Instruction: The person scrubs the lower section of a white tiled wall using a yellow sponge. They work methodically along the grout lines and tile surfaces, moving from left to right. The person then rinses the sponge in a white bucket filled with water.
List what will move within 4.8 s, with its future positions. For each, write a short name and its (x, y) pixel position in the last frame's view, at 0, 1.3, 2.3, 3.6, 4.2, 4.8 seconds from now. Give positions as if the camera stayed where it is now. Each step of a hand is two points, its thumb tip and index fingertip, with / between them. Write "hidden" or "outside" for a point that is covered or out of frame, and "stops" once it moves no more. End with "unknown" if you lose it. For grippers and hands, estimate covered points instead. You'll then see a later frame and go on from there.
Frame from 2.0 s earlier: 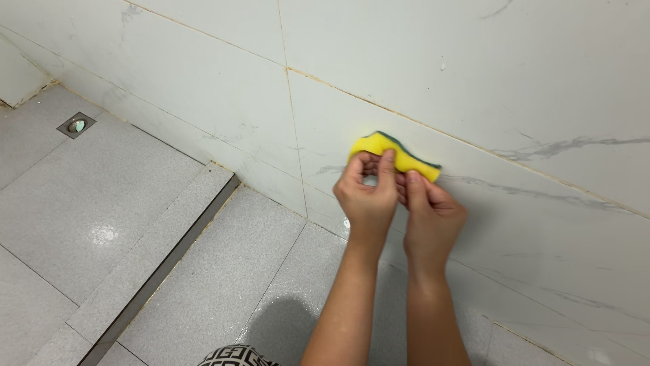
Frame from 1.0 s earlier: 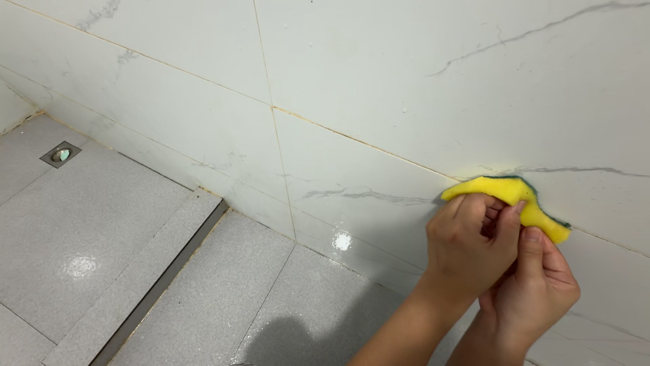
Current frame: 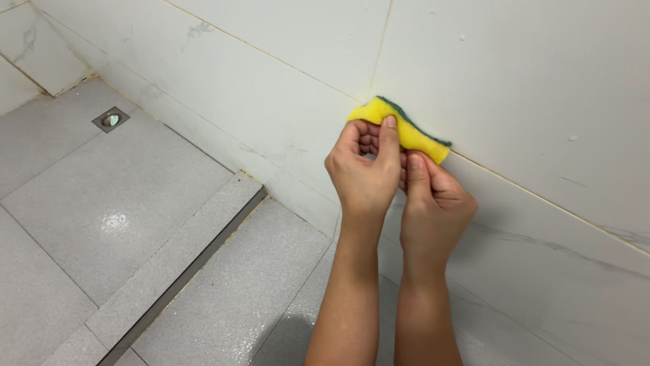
yellow sponge with green scouring side: (399, 126) (427, 157) (365, 217) (391, 228) (403, 236) (451, 255)
left hand: (391, 120)/(387, 140) (419, 157)/(413, 170) (357, 212)/(360, 220) (382, 227)/(384, 233) (395, 233)/(396, 238) (444, 253)/(440, 260)
right hand: (418, 161)/(411, 151) (443, 190)/(440, 184) (375, 228)/(372, 231) (404, 248)/(400, 244) (418, 252)/(413, 249) (467, 270)/(456, 269)

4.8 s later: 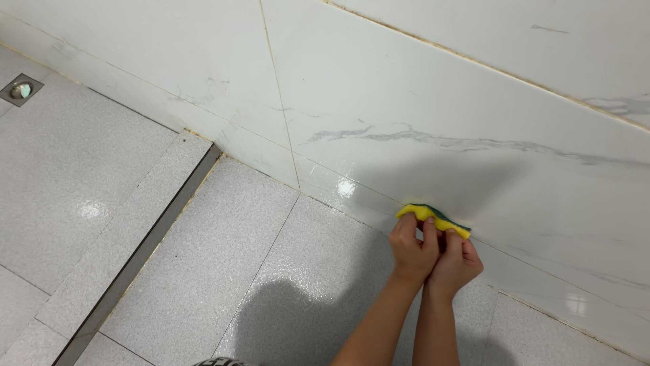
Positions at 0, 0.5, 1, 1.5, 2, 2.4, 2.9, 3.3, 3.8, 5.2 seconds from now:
yellow sponge with green scouring side: (435, 218) (331, 180) (325, 182) (315, 199) (330, 205) (355, 193) (359, 212) (350, 222) (362, 212) (401, 223)
left hand: (428, 217)/(424, 225) (322, 180)/(325, 189) (315, 183)/(319, 188) (309, 196)/(313, 201) (324, 203)/(327, 208) (337, 188)/(344, 199) (347, 207)/(351, 218) (342, 218)/(344, 226) (347, 206)/(350, 217) (390, 219)/(387, 233)
right hand: (452, 231)/(441, 232) (346, 194)/(339, 197) (337, 198)/(333, 194) (326, 207)/(322, 212) (340, 213)/(336, 220) (369, 207)/(364, 201) (371, 221)/(368, 219) (360, 230)/(357, 233) (374, 223)/(370, 220) (419, 236)/(411, 234)

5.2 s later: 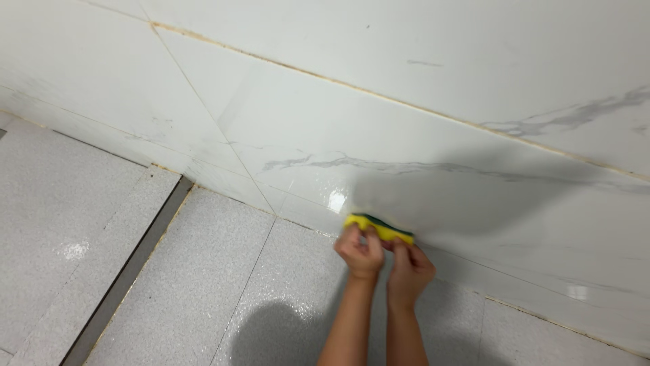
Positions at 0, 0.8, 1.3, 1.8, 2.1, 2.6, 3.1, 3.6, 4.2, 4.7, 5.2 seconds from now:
yellow sponge with green scouring side: (380, 229) (364, 251) (442, 253) (406, 266) (405, 266) (474, 229) (345, 102) hidden hidden hidden hidden
left hand: (368, 226)/(366, 241) (365, 255)/(363, 256) (428, 250)/(423, 263) (409, 273)/(405, 277) (408, 266)/(404, 270) (461, 221)/(454, 244) (299, 91)/(331, 121) unknown
right hand: (400, 240)/(392, 239) (376, 258)/(372, 258) (463, 267)/(449, 266) (420, 277)/(414, 274) (417, 274)/(413, 271) (505, 240)/(490, 235) (376, 134)/(364, 145) unknown

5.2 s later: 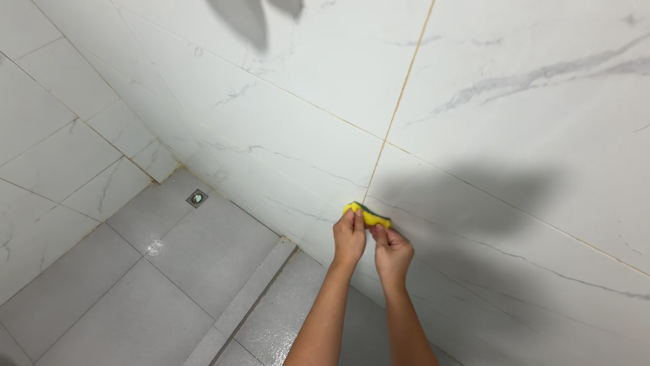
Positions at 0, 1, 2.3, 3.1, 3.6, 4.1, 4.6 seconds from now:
yellow sponge with green scouring side: (368, 216) (393, 172) (586, 191) (499, 118) (384, 188) (451, 162) (574, 227)
left hand: (360, 210)/(362, 222) (384, 167)/(385, 185) (576, 184)/(553, 209) (475, 108)/(467, 134) (371, 177)/(376, 193) (433, 159)/(435, 177) (518, 252)/(534, 236)
right hand: (380, 226)/(375, 225) (413, 192)/(405, 189) (613, 214)/(590, 210) (522, 141)/(505, 139) (395, 195)/(389, 196) (467, 178)/(461, 174) (555, 230)/(590, 234)

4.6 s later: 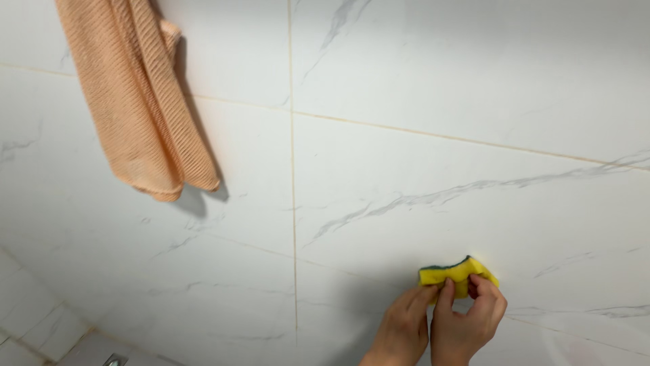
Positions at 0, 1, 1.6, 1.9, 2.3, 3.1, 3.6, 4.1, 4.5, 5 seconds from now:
yellow sponge with green scouring side: (458, 274) (573, 222) (450, 197) (329, 210) (297, 145) (282, 177) (249, 159) (283, 189) (310, 240) (323, 241)
left hand: (426, 307)/(433, 289) (415, 266)/(426, 254) (314, 257)/(322, 251) (272, 240)/(278, 234) (257, 240)/(260, 233) (228, 233)/(229, 227) (209, 234)/(209, 228) (220, 236)/(221, 229) (255, 248)/(257, 241) (302, 253)/(302, 249)
right hand: (448, 280)/(471, 278) (509, 241)/(556, 214) (411, 222)/(443, 194) (310, 235)/(318, 208) (285, 180)/(284, 151) (271, 202)/(273, 176) (240, 186)/(243, 161) (275, 209)/(279, 184) (291, 252)/(302, 238) (310, 261)/(316, 239)

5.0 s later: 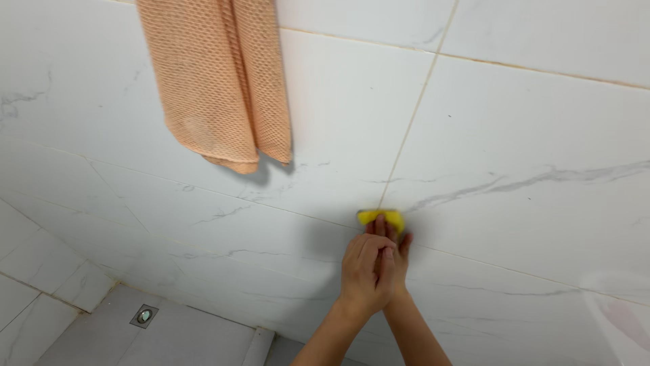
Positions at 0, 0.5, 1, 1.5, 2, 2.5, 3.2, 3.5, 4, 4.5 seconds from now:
yellow sponge with green scouring side: (381, 221) (493, 240) (411, 192) (361, 217) (347, 199) (323, 179) (405, 224) (341, 258) (352, 225) (340, 207)
left hand: (388, 250)/(389, 246) (419, 259)/(423, 256) (357, 249)/(363, 248) (324, 244)/(328, 242) (300, 241)/(305, 240) (288, 240)/(293, 239) (299, 247)/(304, 248) (299, 253)/(303, 252) (335, 258)/(337, 258) (321, 256)/(323, 256)
right hand: (368, 242)/(374, 219) (452, 246)/(488, 239) (393, 212)/(401, 186) (353, 240)/(354, 217) (338, 219)/(338, 193) (316, 203)/(315, 180) (376, 234)/(402, 224) (333, 272)/(335, 258) (344, 244)/(344, 223) (338, 229)/(344, 207)

